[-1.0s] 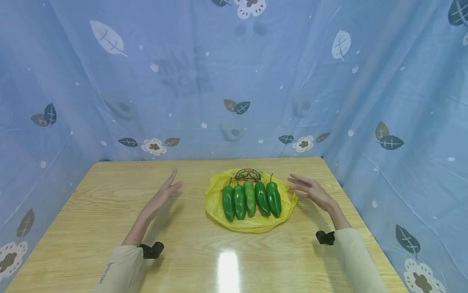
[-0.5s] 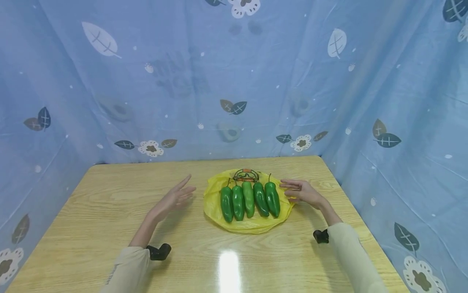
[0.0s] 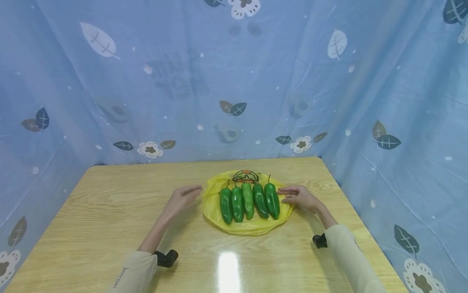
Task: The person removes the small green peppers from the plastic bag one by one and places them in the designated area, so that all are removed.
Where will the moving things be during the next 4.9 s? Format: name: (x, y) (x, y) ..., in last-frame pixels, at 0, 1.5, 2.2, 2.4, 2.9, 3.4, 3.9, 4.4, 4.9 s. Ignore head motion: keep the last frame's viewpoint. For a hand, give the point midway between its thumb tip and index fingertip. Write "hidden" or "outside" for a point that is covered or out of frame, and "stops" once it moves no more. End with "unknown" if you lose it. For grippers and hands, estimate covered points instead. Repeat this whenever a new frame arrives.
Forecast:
dark green pepper: (226, 205) (226, 205) (227, 203) (227, 203) (226, 203) (226, 204) (220, 203) (203, 205) (191, 200)
left hand: (201, 189) (229, 199) (226, 206) (227, 208) (225, 211) (225, 213) (219, 211) (202, 214) (192, 209)

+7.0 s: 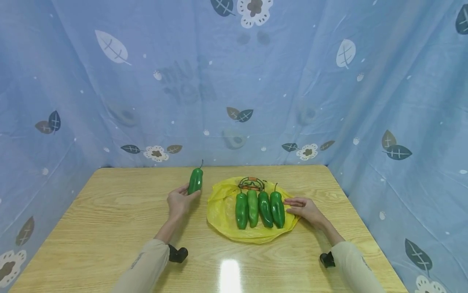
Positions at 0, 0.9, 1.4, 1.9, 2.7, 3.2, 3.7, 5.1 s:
left hand: (194, 189) (192, 192) (192, 192) (191, 192) (188, 190) (197, 199) (218, 205) (238, 212)

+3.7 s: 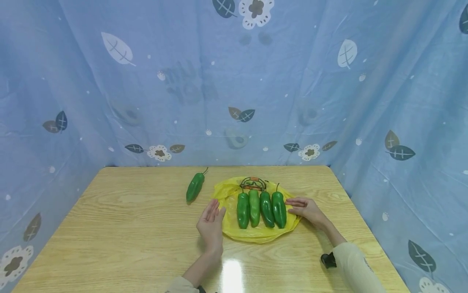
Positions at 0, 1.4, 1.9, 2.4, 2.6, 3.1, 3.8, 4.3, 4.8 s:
dark green pepper: (243, 210) (243, 210) (243, 209) (241, 210) (242, 209) (241, 208) (226, 194) (210, 190) (194, 189)
left hand: (219, 204) (240, 212) (241, 213) (241, 217) (242, 217) (242, 215) (225, 201) (209, 198) (193, 195)

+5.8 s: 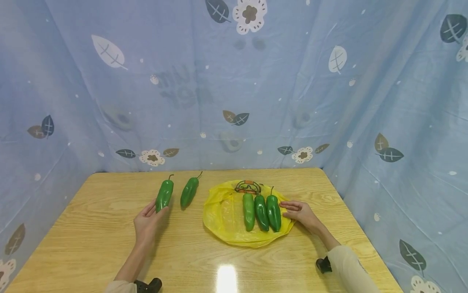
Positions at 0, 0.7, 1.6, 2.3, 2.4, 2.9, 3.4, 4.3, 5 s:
dark green pepper: (165, 196) (165, 189) (168, 187) (172, 188) stops
left hand: (161, 204) (161, 196) (164, 194) (168, 197) (169, 197) (169, 196) (165, 192) (180, 192) (196, 198)

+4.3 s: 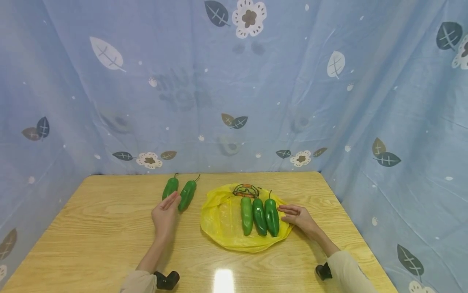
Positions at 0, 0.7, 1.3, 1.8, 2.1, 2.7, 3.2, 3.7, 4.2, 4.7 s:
left hand: (177, 195) (194, 202) (218, 207) (237, 213) (240, 216) (246, 218) (248, 217) (247, 223) stops

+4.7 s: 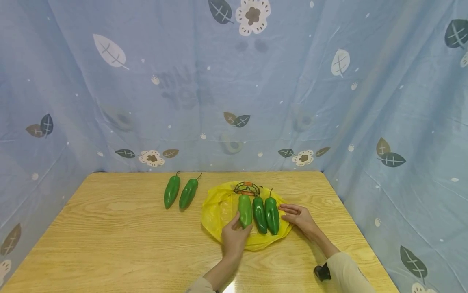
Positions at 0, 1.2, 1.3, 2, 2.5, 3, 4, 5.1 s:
light green pepper: (245, 211) (219, 193) (216, 192) (188, 186) (160, 188) (145, 188) (153, 180) (157, 189)
left hand: (246, 220) (218, 203) (214, 202) (185, 195) (155, 196) (142, 196) (147, 187) (152, 198)

